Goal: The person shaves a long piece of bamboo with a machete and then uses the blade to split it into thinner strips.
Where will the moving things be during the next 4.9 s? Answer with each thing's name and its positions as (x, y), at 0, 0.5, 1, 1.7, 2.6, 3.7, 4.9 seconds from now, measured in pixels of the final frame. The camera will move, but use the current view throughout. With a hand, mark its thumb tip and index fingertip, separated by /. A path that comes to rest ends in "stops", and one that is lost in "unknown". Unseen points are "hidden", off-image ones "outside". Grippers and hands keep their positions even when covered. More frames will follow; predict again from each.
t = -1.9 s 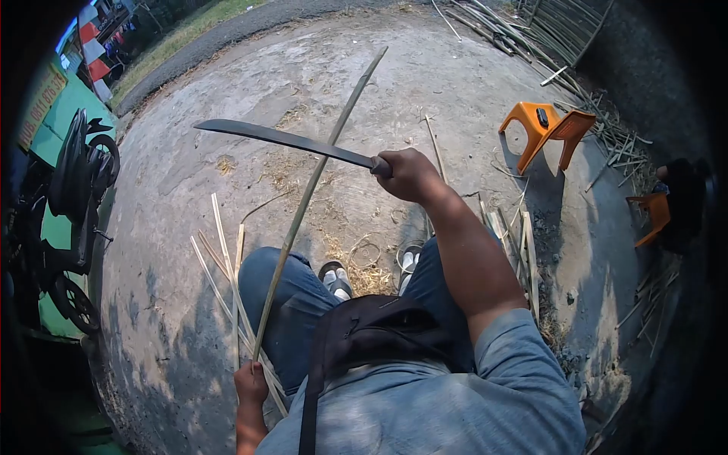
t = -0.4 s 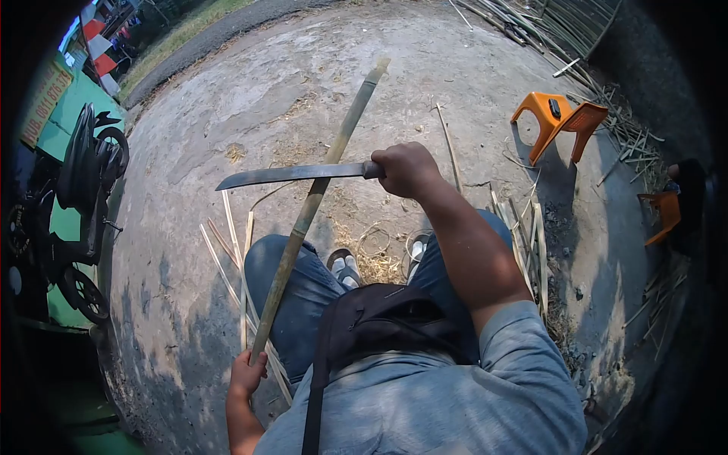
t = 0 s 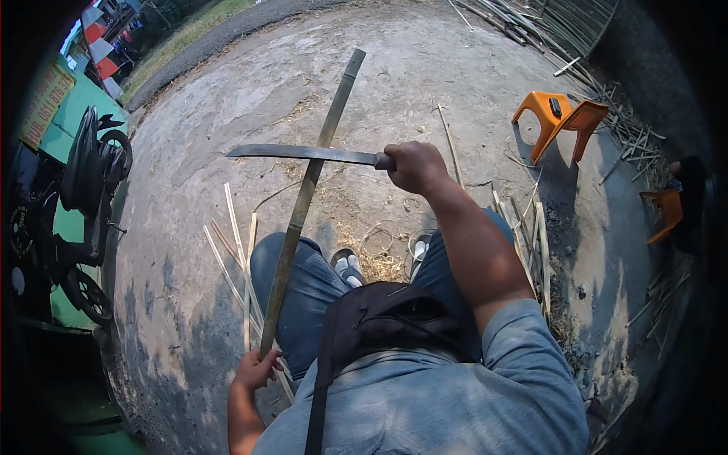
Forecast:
machete with wooden handle: (318, 154) (300, 204) (308, 173) (293, 215) (296, 167) (295, 151) (306, 128)
long green bamboo strip: (304, 200) (319, 211) (318, 210) (321, 207) (315, 206) stops
right hand: (393, 166)/(392, 163) (374, 192)/(374, 187) (379, 188)/(376, 184) (367, 206)/(367, 201) (366, 178)/(369, 178) (363, 163)/(370, 168) (374, 154)/(378, 157)

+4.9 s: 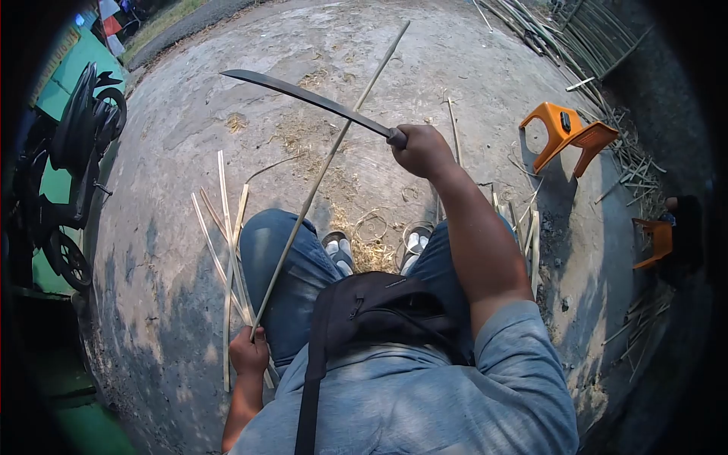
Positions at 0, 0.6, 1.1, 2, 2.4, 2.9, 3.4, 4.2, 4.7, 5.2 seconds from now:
machete with wooden handle: (321, 101) (305, 117) (294, 175) (310, 146) (305, 177) (300, 173) (305, 144) (292, 187) (305, 124) (335, 88)
long green bamboo strip: (317, 180) (317, 167) (321, 167) (323, 179) (332, 173) (327, 178) (321, 177) (330, 172) stops
right hand: (390, 139)/(393, 142) (390, 143)/(397, 144) (379, 165)/(390, 165) (400, 162)/(396, 160) (393, 177)/(392, 174) (380, 177)/(387, 177) (380, 165)/(388, 166) (378, 177)/(381, 175) (387, 155)/(392, 155) (402, 140)/(404, 141)

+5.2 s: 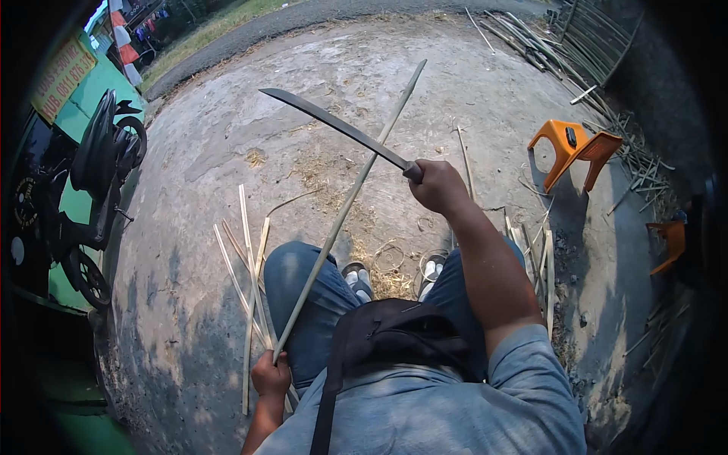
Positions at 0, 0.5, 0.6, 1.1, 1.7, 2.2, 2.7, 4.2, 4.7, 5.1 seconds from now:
machete with wooden handle: (347, 129) (335, 176) (344, 151) (343, 152) (349, 178) (366, 159) (346, 177) (349, 178) (357, 184) (353, 178)
long green bamboo strip: (347, 207) (359, 207) (361, 203) (382, 196) (359, 203) (358, 200) (358, 198) (359, 196) (360, 204) (363, 207)
right hand: (411, 174)/(413, 175) (415, 188)/(420, 186) (421, 179)/(421, 174) (425, 195)/(431, 187) (429, 202)/(428, 198) (442, 191)/(438, 189) (431, 194)/(430, 192) (434, 201)/(432, 199) (438, 201)/(435, 199) (430, 201)/(430, 200)

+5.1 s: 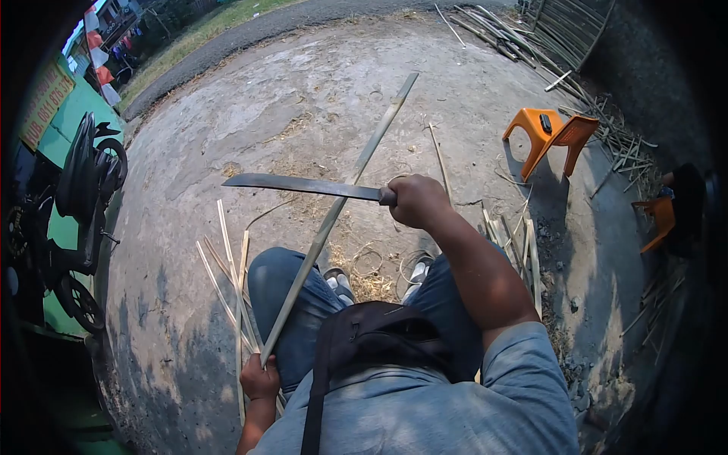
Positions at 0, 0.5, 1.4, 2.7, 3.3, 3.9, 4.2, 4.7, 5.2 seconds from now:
machete with wooden handle: (316, 187) (315, 195) (316, 172) (315, 195) (317, 193) (324, 178) (342, 141) (314, 220) (341, 146)
right hand: (395, 203)/(395, 201) (397, 203)/(397, 202) (392, 197)/(392, 195) (395, 203)/(397, 200) (396, 203)/(399, 199) (402, 197)/(404, 194) (415, 172)/(418, 173) (399, 210)/(398, 206) (408, 188)/(411, 186)

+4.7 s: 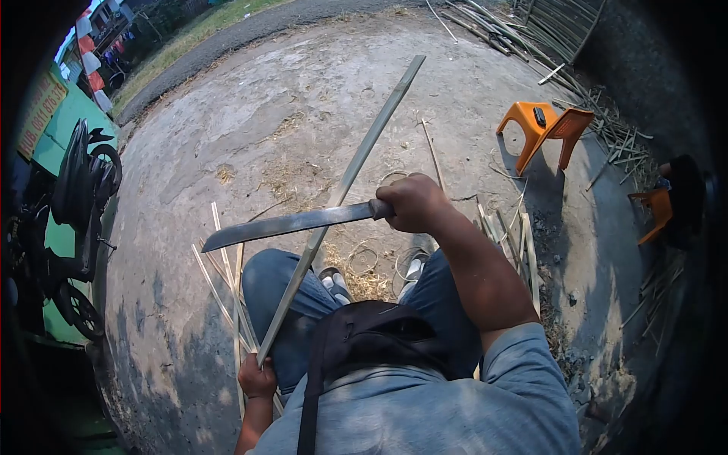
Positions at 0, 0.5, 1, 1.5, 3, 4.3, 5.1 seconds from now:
machete with wooden handle: (305, 221) (330, 145) (349, 116) (305, 212) (321, 166) (302, 211) (305, 189)
right hand: (391, 208)/(390, 204) (400, 185)/(403, 183) (410, 171)/(413, 170) (391, 205)/(389, 201) (404, 188)/(403, 184) (387, 209)/(386, 204) (386, 191)/(389, 188)

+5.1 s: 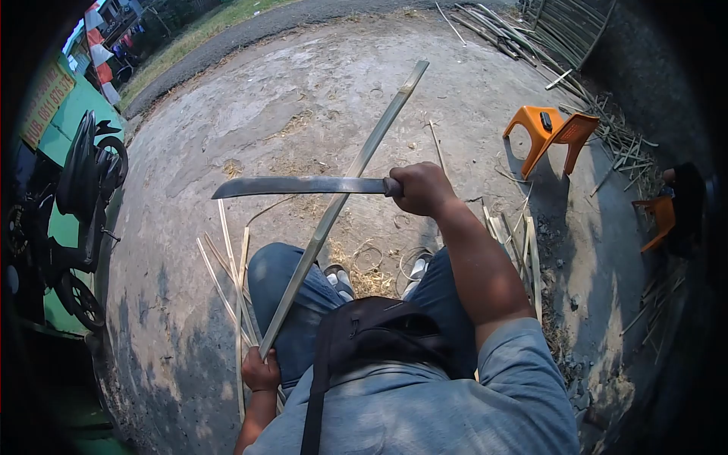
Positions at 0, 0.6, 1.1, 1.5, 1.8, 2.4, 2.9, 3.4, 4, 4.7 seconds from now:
machete with wooden handle: (314, 184) (309, 224) (337, 146) (345, 124) (327, 153) (381, 97) (311, 188) (303, 199) (326, 148) (322, 152)
right hand: (394, 188)/(397, 185) (389, 204)/(392, 200) (409, 183)/(411, 180) (411, 166)/(415, 166) (398, 190)/(398, 187) (418, 167)/(421, 165) (395, 196)/(394, 193) (387, 211)/(385, 205) (399, 187)/(398, 183) (394, 190)/(393, 190)

